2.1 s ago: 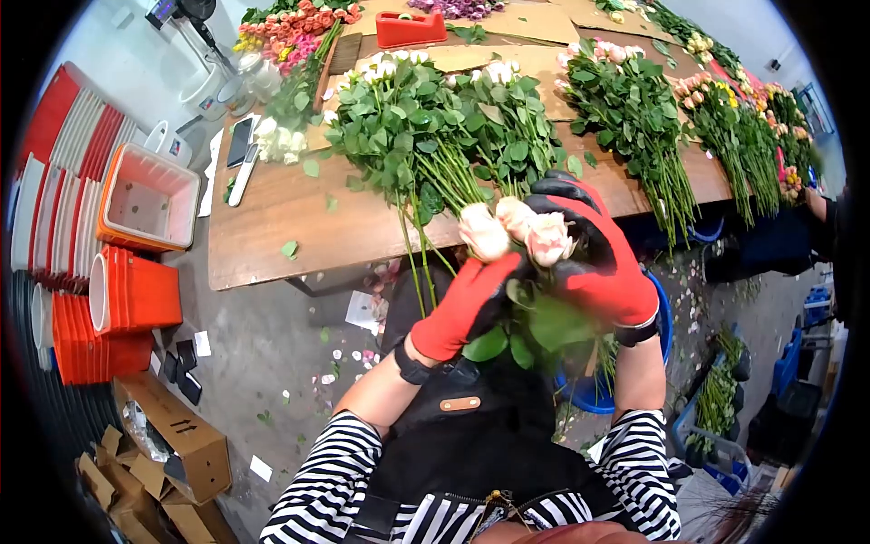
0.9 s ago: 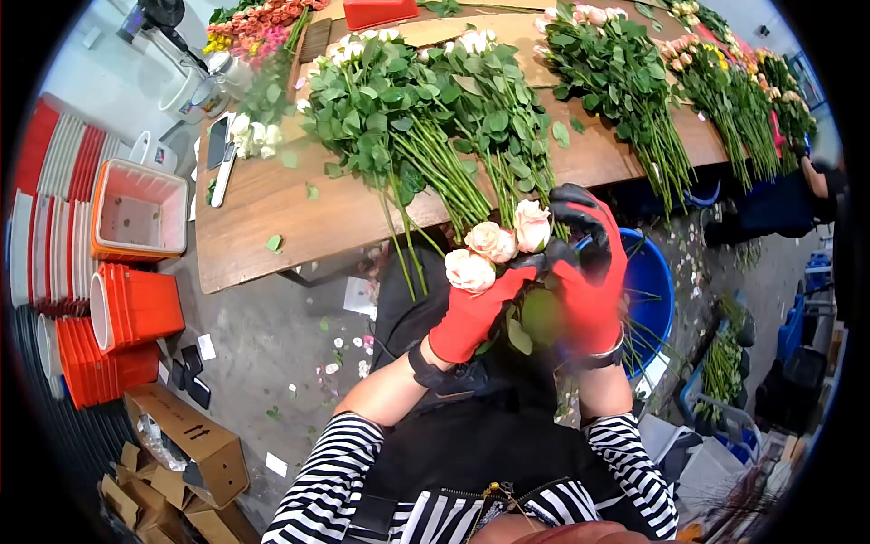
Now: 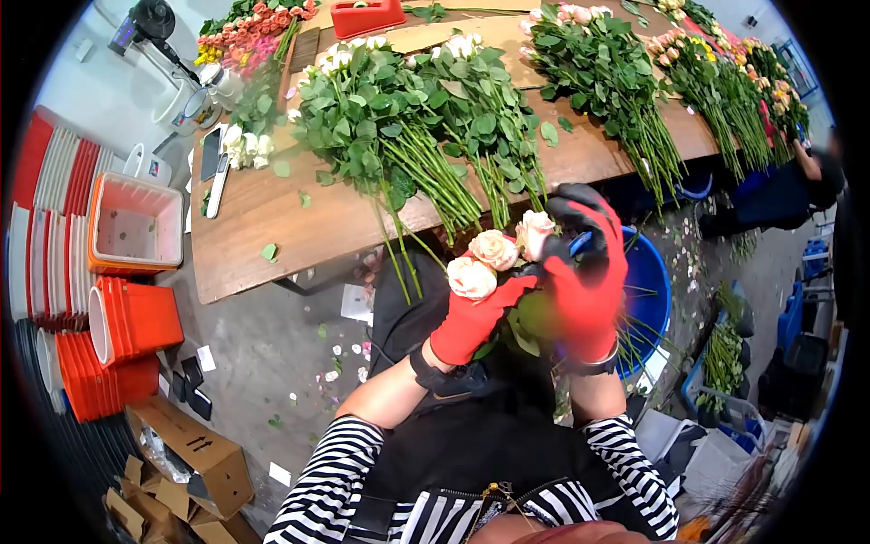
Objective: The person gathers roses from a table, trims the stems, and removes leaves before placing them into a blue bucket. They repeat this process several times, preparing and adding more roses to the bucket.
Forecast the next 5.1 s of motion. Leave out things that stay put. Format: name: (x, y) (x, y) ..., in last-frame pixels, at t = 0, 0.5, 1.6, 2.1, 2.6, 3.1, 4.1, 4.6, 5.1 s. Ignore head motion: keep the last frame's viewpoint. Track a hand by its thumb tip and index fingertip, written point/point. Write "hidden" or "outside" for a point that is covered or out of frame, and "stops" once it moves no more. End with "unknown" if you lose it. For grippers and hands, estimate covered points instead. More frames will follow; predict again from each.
bunch of pale pink roses: (513, 261) (508, 259) (513, 270) (513, 268) (516, 268) (507, 260) (482, 248) (489, 254) (452, 224)
left hand: (523, 292)/(516, 258) (523, 283)/(513, 261) (508, 270)/(509, 245) (509, 273)/(506, 244) (498, 263)/(493, 245) (498, 268)/(500, 242) (476, 242)/(470, 236) (467, 263)/(454, 222) (381, 200)/(388, 169)
right hand: (552, 247)/(568, 209) (542, 261)/(563, 250) (548, 242)/(563, 210) (565, 235)/(560, 217) (585, 233)/(584, 213) (532, 267)/(555, 233) (589, 269)/(584, 247) (527, 348)/(549, 295) (552, 338)/(555, 301)

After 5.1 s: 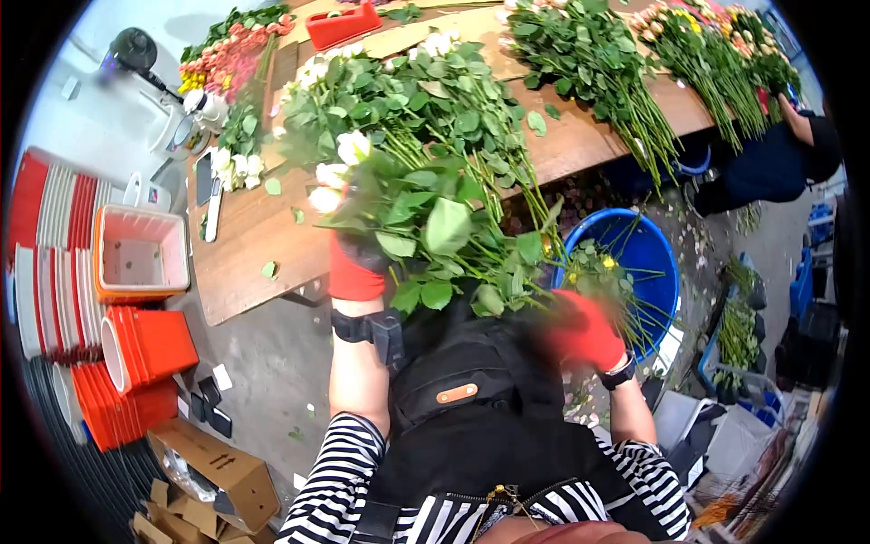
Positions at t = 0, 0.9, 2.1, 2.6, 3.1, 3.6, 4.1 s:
bunch of pale pink roses: (438, 228) (467, 130) hidden hidden hidden hidden hidden
bunch of pale pink roses: hidden hidden (489, 113) (507, 96) (517, 83) (443, 168) (422, 180)
left hand: (362, 213)/(367, 181) (344, 170)/(381, 151) (365, 241)/(388, 225) (368, 258)/(391, 244) (385, 259)/(401, 241) (421, 193)/(424, 190) (393, 194)/(384, 176)
right hand: (553, 334)/(553, 296) (607, 252)/(605, 215) (525, 192)/(540, 167) (565, 192)/(562, 184) (564, 193)/(564, 180) (523, 280)/(522, 266) (512, 281)/(507, 265)

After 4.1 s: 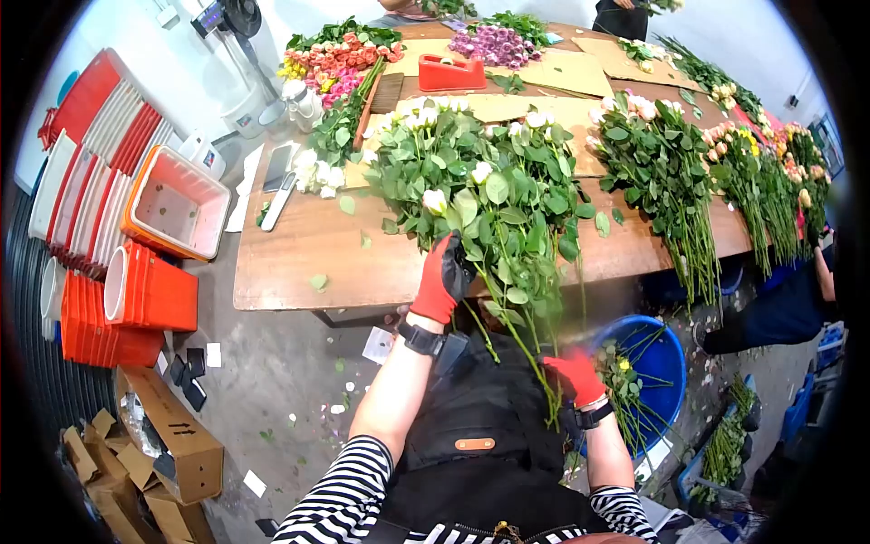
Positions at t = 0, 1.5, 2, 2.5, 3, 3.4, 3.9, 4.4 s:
bunch of pale pink roses: (500, 252) (530, 300) (550, 356) (540, 349) (543, 358) (572, 394) (574, 389) (567, 385)
left hand: (474, 257)/(471, 239) (529, 321)/(523, 291) (541, 373)/(546, 332) (519, 366)/(528, 342) (524, 369)/(539, 351) (566, 409)/(582, 383) (561, 399)/(581, 360) (555, 406)/(579, 364)
right hand: (549, 363)/(547, 347) (562, 390)/(581, 363) (553, 402)/(564, 374) (549, 405)/(560, 377) (597, 385)/(600, 366) (586, 393)/(607, 359) (595, 383)/(610, 353) (588, 376)/(590, 356)

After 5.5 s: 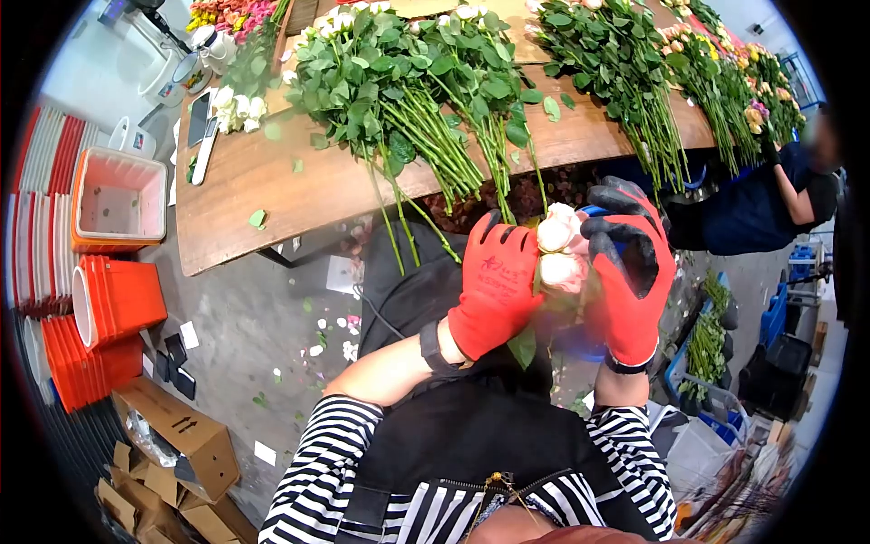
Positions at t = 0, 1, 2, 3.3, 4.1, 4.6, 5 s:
bunch of pale pink roses: (559, 258) (551, 229) (538, 216) (531, 211) (513, 223) (490, 219) (478, 210)
left hand: (537, 285)/(535, 238) (536, 258)/(525, 198) (530, 242)/(525, 211) (525, 236)/(522, 208) (500, 218)/(499, 201) (489, 225)/(500, 208) (498, 225)/(510, 202)
right hand: (592, 257)/(601, 222) (560, 239)/(578, 221) (518, 260)/(524, 250) (533, 231)/(544, 218) (620, 231)/(600, 222) (548, 249)/(558, 206) (500, 226)/(496, 185)

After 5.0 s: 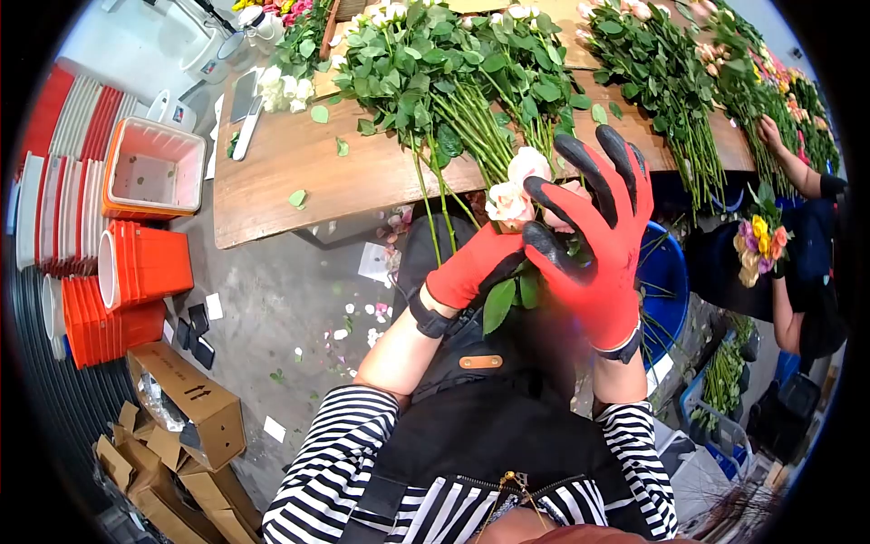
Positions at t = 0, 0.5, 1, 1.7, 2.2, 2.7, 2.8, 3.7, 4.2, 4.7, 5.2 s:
bunch of pale pink roses: (527, 211) (533, 204) (542, 214) (538, 221) (543, 214) (513, 218) (492, 218) (529, 170) (509, 178) (508, 211) (516, 217)
left hand: (545, 228)/(558, 206) (553, 231)/(561, 209) (549, 226)/(548, 199) (540, 224)/(546, 209) (553, 235)/(559, 207) (498, 216)/(508, 195) (473, 205)/(457, 165) (516, 162)/(499, 113) (434, 110)/(450, 100) (464, 108)/(484, 115) (468, 108)/(480, 144)
right hand: (550, 230)/(551, 188) (545, 224)/(556, 197) (564, 232)/(575, 202) (594, 266)/(607, 233) (568, 228)/(571, 207) (578, 260)/(631, 174) (560, 285)/(609, 199) (553, 263)/(576, 190) (604, 296)/(599, 265) (622, 278)/(613, 240) (560, 219)/(544, 184)

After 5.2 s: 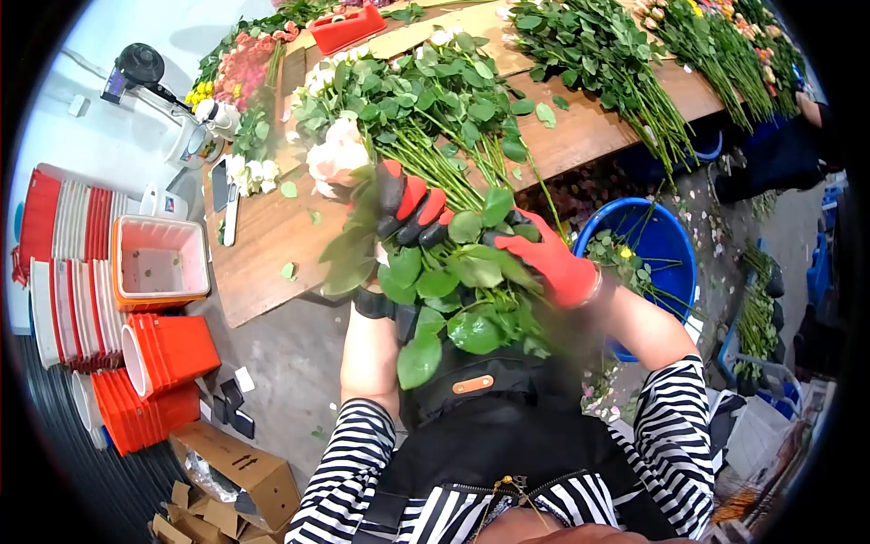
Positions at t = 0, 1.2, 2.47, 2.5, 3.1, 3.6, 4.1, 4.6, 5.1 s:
bunch of pale pink roses: (442, 258) (450, 215) (425, 192) (422, 192) (409, 195) (401, 191) (412, 192) (615, 18) (586, 33)
left hand: (360, 184)/(382, 209) (443, 195)/(427, 174) (418, 183)/(402, 158) (414, 179)/(398, 156) (394, 183)/(381, 163) (380, 176)/(370, 160) (383, 184)/(371, 165) (386, 166)/(418, 150) (363, 245)/(382, 228)
right hand: (492, 244)/(476, 213) (488, 268)/(509, 187) (560, 352)/(543, 343) (565, 342)/(549, 329) (562, 290)/(547, 275) (620, 322)/(622, 297) (553, 308)/(550, 261) (682, 124)/(690, 97) (568, 144)/(571, 124)

